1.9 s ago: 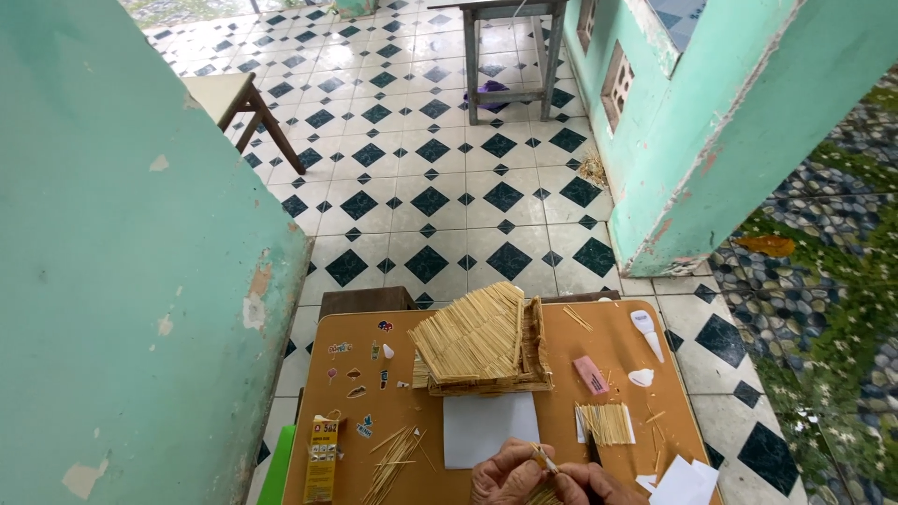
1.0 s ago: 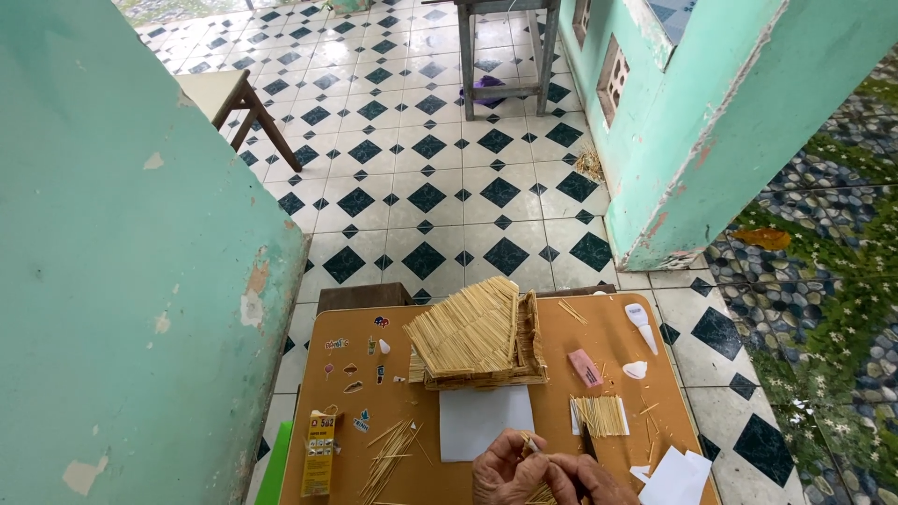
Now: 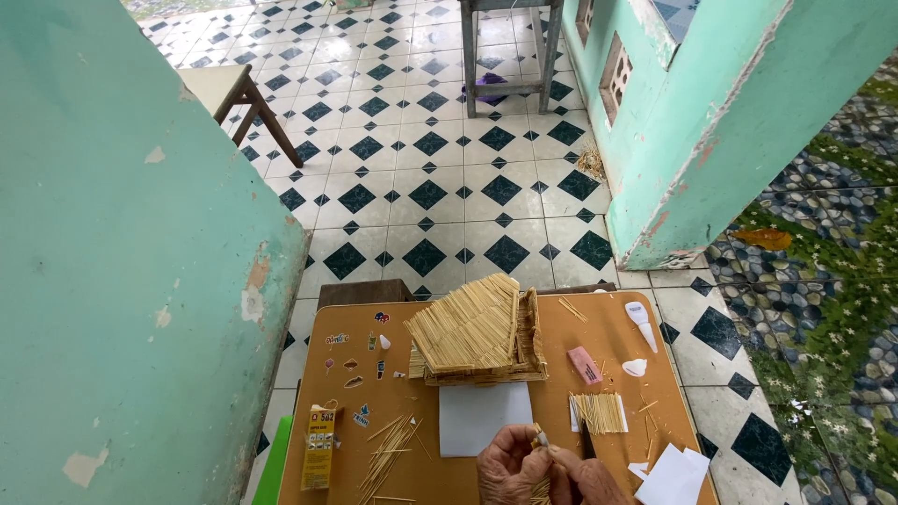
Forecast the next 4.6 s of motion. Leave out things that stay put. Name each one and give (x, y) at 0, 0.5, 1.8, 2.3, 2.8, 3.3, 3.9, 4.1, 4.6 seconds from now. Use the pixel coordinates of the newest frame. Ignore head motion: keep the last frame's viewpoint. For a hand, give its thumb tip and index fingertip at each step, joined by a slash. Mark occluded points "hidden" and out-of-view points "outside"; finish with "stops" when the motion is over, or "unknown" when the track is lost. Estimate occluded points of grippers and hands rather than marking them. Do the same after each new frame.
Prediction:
small bundle of wooden toothpicks: (540, 436) (537, 439) (516, 436) (516, 443) (527, 453) (525, 444) (516, 439) (520, 439) (530, 444)
left hand: (548, 448)/(542, 437) (534, 447)/(536, 433) (524, 441)/(525, 440) (524, 449)/(528, 449) (536, 451)/(540, 462) (532, 444)/(539, 454) (523, 441)/(528, 445) (526, 441)/(531, 445) (533, 451)/(544, 443)
right hand: (550, 467)/(550, 444) (558, 473)/(549, 445) (529, 468)/(516, 445) (544, 468)/(537, 456) unknown

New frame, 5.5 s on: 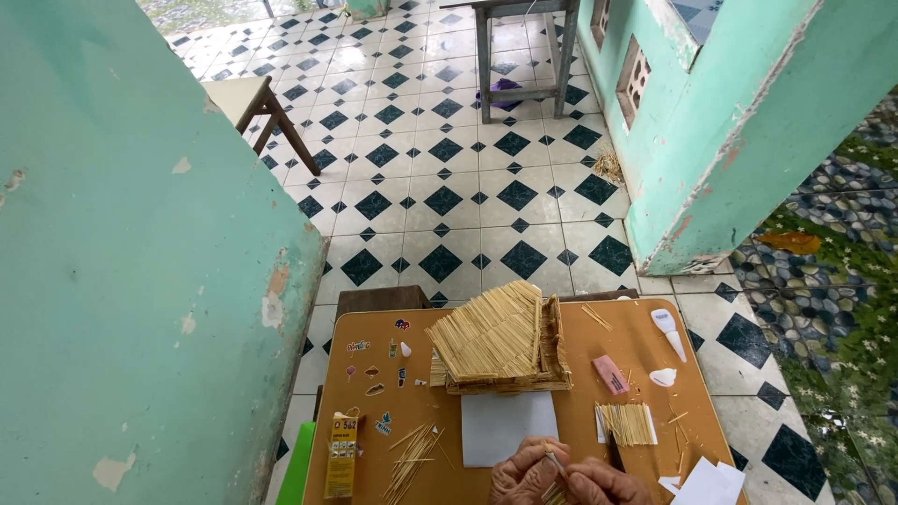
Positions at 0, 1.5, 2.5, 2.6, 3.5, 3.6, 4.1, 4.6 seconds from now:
left hand: (555, 455)/(568, 459) (555, 466)/(569, 467) (552, 465)/(568, 474) (555, 471)/(569, 469) (552, 475)/(573, 484) (553, 473)/(572, 475) (554, 475)/(571, 485) (564, 476)/(579, 487)
right hand: (570, 482)/(560, 473) (567, 490)/(551, 478) (570, 487)/(551, 477) (565, 490)/(557, 469) (567, 502)/(548, 481) (565, 503)/(557, 478) (558, 501)/(553, 477) outside/(565, 483)

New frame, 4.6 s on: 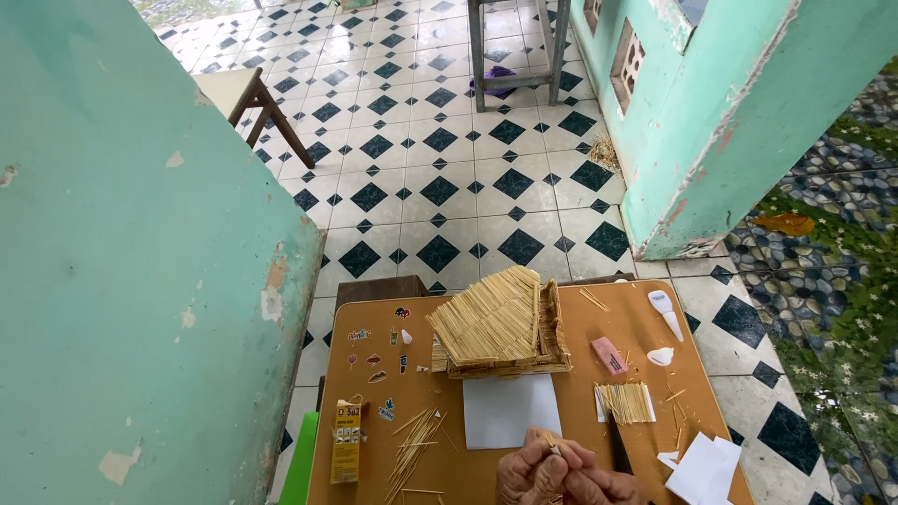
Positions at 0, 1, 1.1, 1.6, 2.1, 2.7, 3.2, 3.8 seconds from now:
right hand: (577, 487)/(565, 463) (570, 475)/(561, 455) (568, 479)/(561, 456) (567, 476)/(556, 470) (568, 476)/(560, 443) (567, 476)/(555, 456) (572, 477)/(559, 451) (568, 480)/(563, 463)

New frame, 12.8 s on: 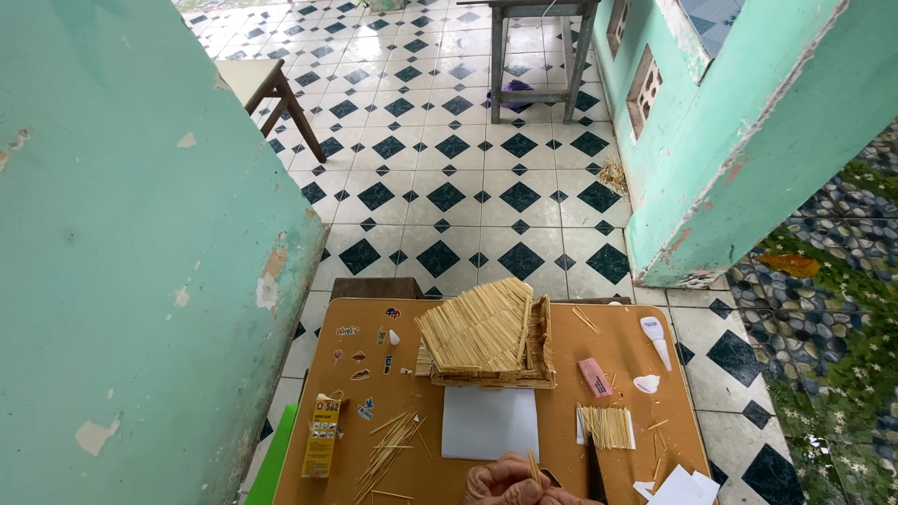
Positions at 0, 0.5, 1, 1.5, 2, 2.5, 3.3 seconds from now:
small bundle of wooden toothpicks: (535, 467) (534, 466) (526, 439) (542, 414) (546, 420) (533, 413) (552, 436)
left hand: (540, 483)/(545, 481) (540, 480)/(545, 480) (530, 450)/(543, 455) (545, 423)/(551, 428) (550, 439)/(559, 435) (539, 426)/(540, 431) (550, 455)/(551, 456)

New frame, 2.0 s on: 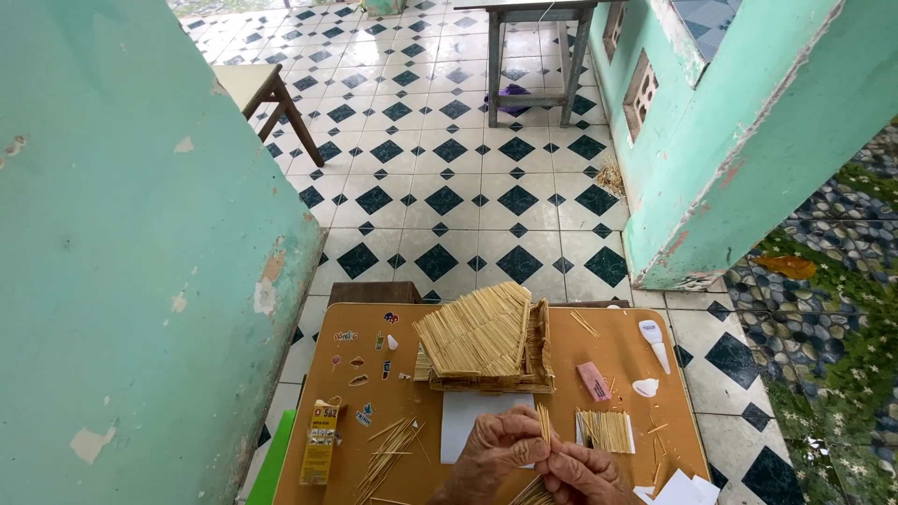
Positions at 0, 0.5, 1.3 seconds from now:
left hand: (548, 444)/(557, 440) (537, 431)/(539, 436) (549, 460)/(550, 461)

